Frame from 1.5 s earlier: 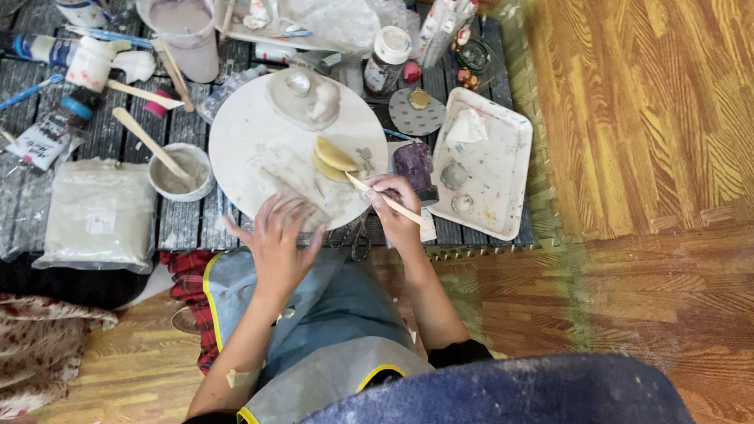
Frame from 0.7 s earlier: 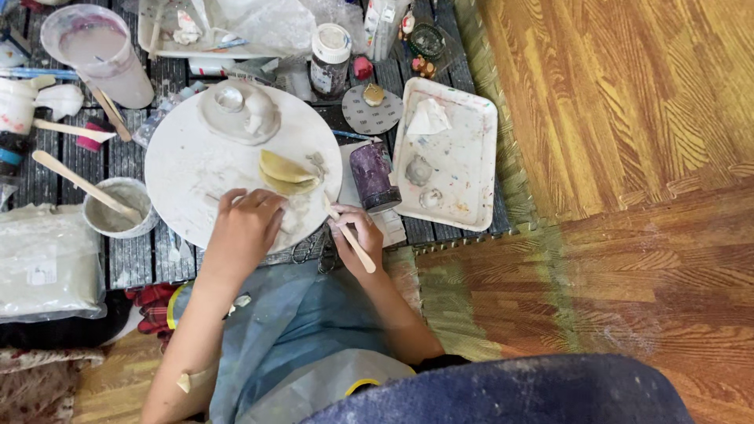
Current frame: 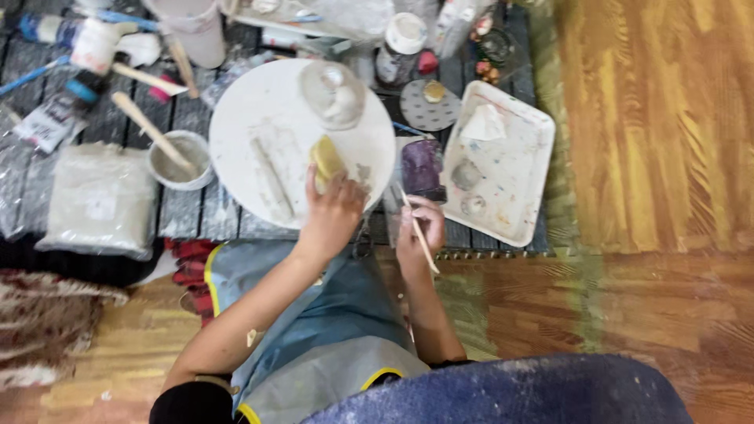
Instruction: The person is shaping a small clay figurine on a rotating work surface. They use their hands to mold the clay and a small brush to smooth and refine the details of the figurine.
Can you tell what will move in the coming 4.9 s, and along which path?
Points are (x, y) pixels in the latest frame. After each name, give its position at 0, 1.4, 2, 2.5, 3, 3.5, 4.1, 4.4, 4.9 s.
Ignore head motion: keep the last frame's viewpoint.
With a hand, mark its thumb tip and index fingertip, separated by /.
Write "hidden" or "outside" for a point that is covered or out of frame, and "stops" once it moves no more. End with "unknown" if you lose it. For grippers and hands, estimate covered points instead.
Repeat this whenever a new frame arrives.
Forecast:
wooden modeling tool: (418, 232) (302, 168) stops
left hand: (358, 201)/(358, 189) (317, 227)/(304, 200) (356, 226)/(338, 175) (361, 217)/(344, 168) (352, 216)/(342, 181) (291, 202)/(282, 179) (260, 195)/(262, 166) (281, 223)/(265, 185) (293, 248)/(271, 211)
right hand: (408, 209)/(417, 211) (327, 211)/(338, 194) (383, 182)/(391, 162) (384, 193)/(382, 179) (383, 192)/(378, 171) (365, 189)/(358, 176) (319, 202)/(317, 195) stops

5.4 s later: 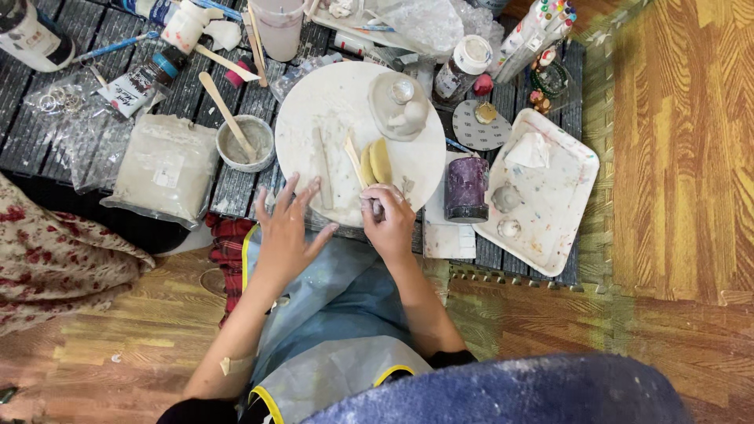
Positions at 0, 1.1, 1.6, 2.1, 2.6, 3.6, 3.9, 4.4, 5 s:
wooden modeling tool: (356, 164) (356, 164) (356, 164) (356, 164) (383, 188) (382, 200) (363, 194) (399, 162) (346, 160)
left hand: (336, 225)/(314, 185) (315, 145)/(320, 113) (294, 180)/(325, 157) (311, 186)/(325, 169) (342, 214)/(333, 192) (338, 207)/(340, 188) (318, 203)/(315, 192) (302, 169)/(301, 142) (359, 186)/(351, 160)
right hand: (365, 198)/(367, 194) (358, 198)/(360, 192) (357, 196)/(359, 189) (356, 198)/(360, 194) (378, 210)/(389, 195) (396, 205)/(395, 195) (400, 188)/(395, 180) (420, 177)/(421, 169) (363, 199)/(362, 178)

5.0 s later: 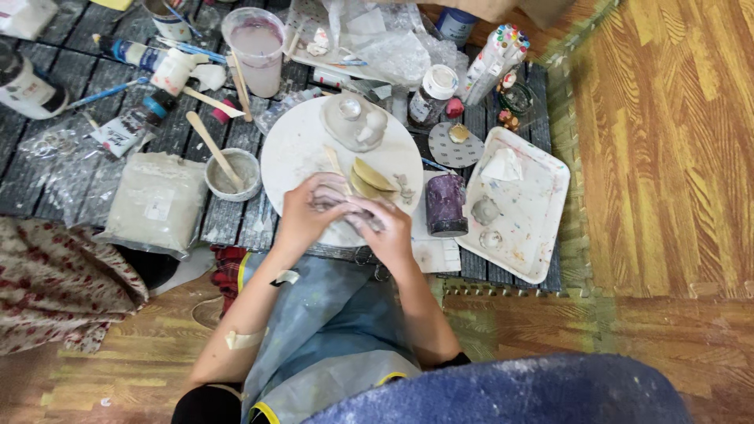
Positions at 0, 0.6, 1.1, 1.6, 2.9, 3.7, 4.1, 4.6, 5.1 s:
left hand: (351, 207)/(343, 182) (365, 203)/(356, 193) (296, 208)/(303, 189) (335, 233)/(340, 207) (312, 211)/(308, 176) (330, 222)/(312, 182) (323, 237)/(314, 202) (332, 244)/(322, 212) (319, 237)/(317, 218)
right hand: (355, 218)/(354, 198) (380, 197)/(386, 192) (373, 210)/(373, 198) (381, 207)/(377, 201) (366, 215)/(368, 208) (375, 214)/(375, 205) (370, 214)/(367, 202) (366, 216)/(365, 205) (376, 217)/(379, 215)

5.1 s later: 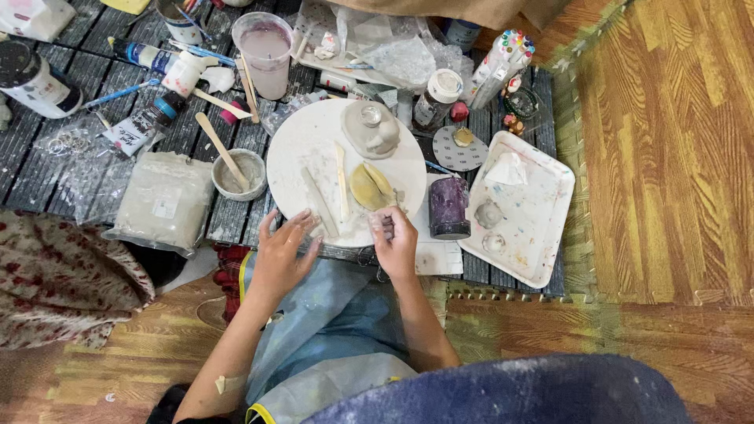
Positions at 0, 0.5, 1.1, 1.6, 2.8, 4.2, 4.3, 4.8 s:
round white turntable: (346, 172) (346, 172) (346, 172) (346, 172) (367, 178) (432, 177) stops
left hand: (318, 240)/(315, 221) (399, 266)/(412, 256) (381, 249)/(384, 239) (325, 219)/(328, 201) (320, 212)/(321, 191) (401, 218)/(402, 206) (405, 223)/(403, 205) (391, 221)/(384, 209)
right hand: (374, 218)/(378, 217) (382, 234)/(374, 238) (337, 276)/(333, 273) (372, 218)/(374, 229) (417, 195)/(419, 192) (412, 214)/(413, 205) (415, 211)/(409, 202) (386, 213)/(380, 208)

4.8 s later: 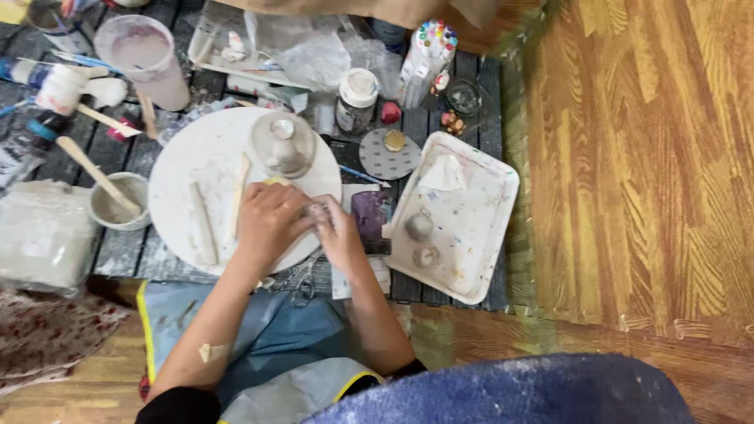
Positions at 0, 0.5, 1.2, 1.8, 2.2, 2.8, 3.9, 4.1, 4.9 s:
round white turntable: (245, 192) (245, 192) (245, 192) (245, 192) (245, 192) (212, 201) (244, 184) (245, 180) (263, 177)
metal scissors: (305, 278) (328, 265) (352, 251) (311, 257) (324, 254) (345, 210) (371, 193) (364, 196) (367, 187)
left hand: (316, 217)/(305, 205) (287, 194)/(288, 177) (288, 271)/(286, 240) (277, 243)/(279, 233) (266, 227)/(265, 212) (264, 243)/(255, 206) (250, 237)/(240, 203) (247, 233)/(236, 198) (255, 215)/(251, 190)
right hand: (316, 208)/(311, 203) (323, 295)/(310, 265) (429, 243)/(398, 264) (377, 245)/(363, 250) (401, 256)/(381, 272) (403, 216)/(389, 242) (364, 212)/(363, 207) (355, 209)/(360, 201) (294, 231)/(293, 212)

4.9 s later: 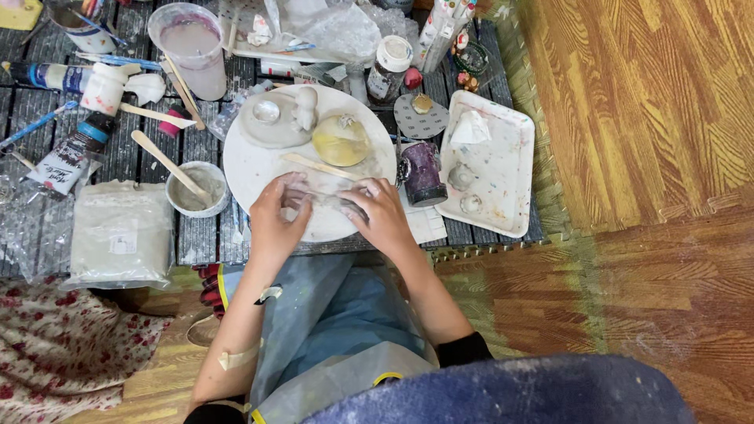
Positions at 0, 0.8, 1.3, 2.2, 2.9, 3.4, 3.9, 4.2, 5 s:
gray clay strip: (326, 198) (341, 204) (340, 209) (345, 213) (377, 181) (313, 225) (279, 223) (268, 214) (267, 212)
left hand: (308, 200)/(302, 177) (324, 221)/(318, 196) (317, 212)/(311, 197) (336, 216)/(334, 202) (305, 232)/(282, 195) (291, 230)/(287, 219) (257, 236)/(253, 221) (246, 223)/(240, 211) (248, 225)/(243, 213)
right hand: (344, 212)/(340, 194) (366, 207)/(367, 187) (365, 224)/(366, 208) (357, 223)/(360, 213) (387, 207)/(389, 194) (342, 229)/(336, 220) (310, 218)/(300, 213) (304, 207)/(290, 204) (297, 195)/(288, 190)

